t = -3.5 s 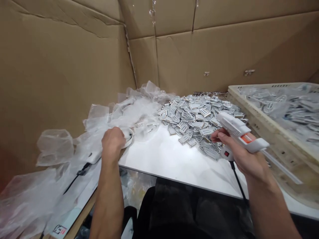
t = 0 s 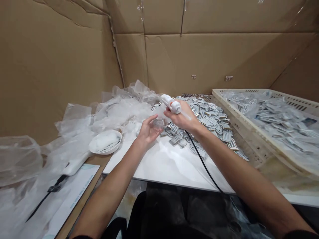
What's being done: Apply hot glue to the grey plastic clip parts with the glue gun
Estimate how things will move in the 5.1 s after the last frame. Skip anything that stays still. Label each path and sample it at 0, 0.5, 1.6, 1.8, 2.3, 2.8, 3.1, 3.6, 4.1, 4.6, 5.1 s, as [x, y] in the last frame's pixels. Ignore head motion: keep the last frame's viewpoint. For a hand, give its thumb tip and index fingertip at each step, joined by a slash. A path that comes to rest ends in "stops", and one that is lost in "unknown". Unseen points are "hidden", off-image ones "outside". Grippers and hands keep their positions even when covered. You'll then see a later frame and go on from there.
white hot glue gun: [170, 104] hidden [200, 122] [197, 122] [189, 132] [207, 118] [206, 120] [199, 122] [200, 122] [198, 122] [208, 129]
grey plastic clip: [158, 123] [154, 121] [154, 135] [159, 140] [164, 136] [174, 122] [185, 121] [183, 123] [184, 123] [181, 122] [178, 123]
left hand: [159, 116]/[161, 117] [158, 122]/[154, 117] [159, 148]/[162, 141] [160, 155]/[162, 150] [174, 143]/[171, 145] [184, 127]/[183, 123] [191, 121]/[186, 121] [189, 126]/[188, 122] [192, 124]/[189, 123] [191, 125]/[185, 125] [184, 126]/[185, 122]

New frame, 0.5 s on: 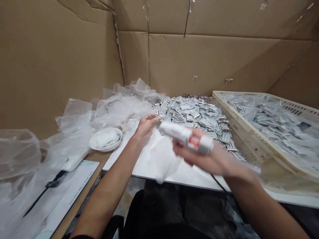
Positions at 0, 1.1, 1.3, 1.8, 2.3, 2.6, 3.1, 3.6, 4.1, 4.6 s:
white hot glue gun: hidden [202, 122] [199, 121] [190, 131] [208, 118] [207, 120] [200, 121] [201, 121] [200, 121] [210, 128]
grey plastic clip: [156, 119] [155, 133] [159, 138] [165, 134] [176, 120] [186, 120] [184, 121] [186, 122] [182, 121] [180, 121]
left hand: [159, 120]/[156, 115] [160, 146]/[162, 139] [160, 153]/[162, 148] [175, 141]/[171, 144] [186, 126]/[184, 122] [193, 119]/[187, 120] [190, 124]/[189, 121] [194, 123]/[190, 122] [193, 123]/[187, 123] [186, 124]/[186, 120]

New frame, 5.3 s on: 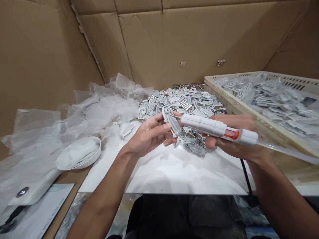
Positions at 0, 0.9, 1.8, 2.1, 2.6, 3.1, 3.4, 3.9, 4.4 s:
right hand: [201, 141]/[206, 145] [200, 144]/[211, 141] [202, 146]/[210, 144] [198, 143]/[211, 143] [202, 146]/[214, 142] [200, 143]/[213, 141] [200, 143]/[213, 141] [199, 142]/[215, 141] [196, 146]/[209, 142]

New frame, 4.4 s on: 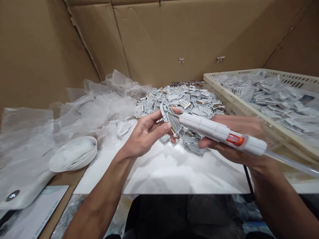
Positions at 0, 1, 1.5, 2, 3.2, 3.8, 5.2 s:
white hot glue gun: [218, 133] [198, 138] [229, 119] hidden [210, 111] [209, 109] [253, 92]
grey plastic clip: [170, 119] [166, 115] [166, 116] [163, 122] [176, 125] [174, 122] [154, 107]
left hand: [170, 127]/[182, 112] [169, 123]/[180, 111] [164, 118]/[178, 109] [163, 114]/[173, 113] [176, 122]/[179, 115] [183, 133]/[182, 112] [152, 106]/[159, 103]
right hand: [196, 146]/[209, 142] [186, 140]/[197, 143] [205, 117]/[223, 124] unknown

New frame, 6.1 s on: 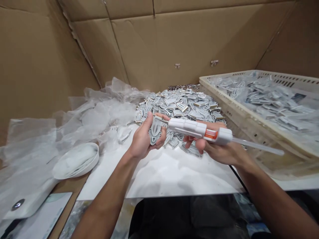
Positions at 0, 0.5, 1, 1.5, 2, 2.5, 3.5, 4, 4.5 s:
white hot glue gun: [197, 130] [195, 130] [194, 132] [192, 133] [193, 134] [192, 135] [177, 146] [181, 139] hidden
left hand: [154, 110]/[169, 120] [148, 108]/[168, 122] [152, 109]/[168, 122] [150, 110]/[166, 123] [146, 110]/[167, 124] [148, 113]/[166, 124] [152, 114]/[162, 124] [152, 113]/[161, 122] [153, 111]/[166, 121]
right hand: [195, 144]/[188, 143] [187, 141]/[188, 145] [186, 143]/[188, 145] [183, 148]/[192, 149] [183, 147]/[190, 148] [180, 148]/[187, 147] [169, 157]/[185, 147] [172, 145]/[188, 142] unknown

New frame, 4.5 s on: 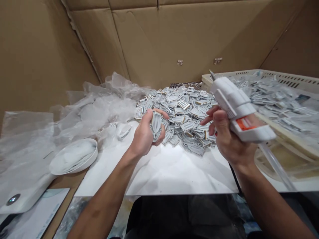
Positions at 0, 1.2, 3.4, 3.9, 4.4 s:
white hot glue gun: hidden [204, 122] hidden outside [257, 88]
grey plastic clip: [157, 125] [167, 137] [135, 113] [159, 98] hidden
left hand: [154, 108]/[167, 118] [169, 118]/[178, 138] [127, 104]/[138, 108] [167, 87]/[165, 93] [164, 91]/[165, 92]

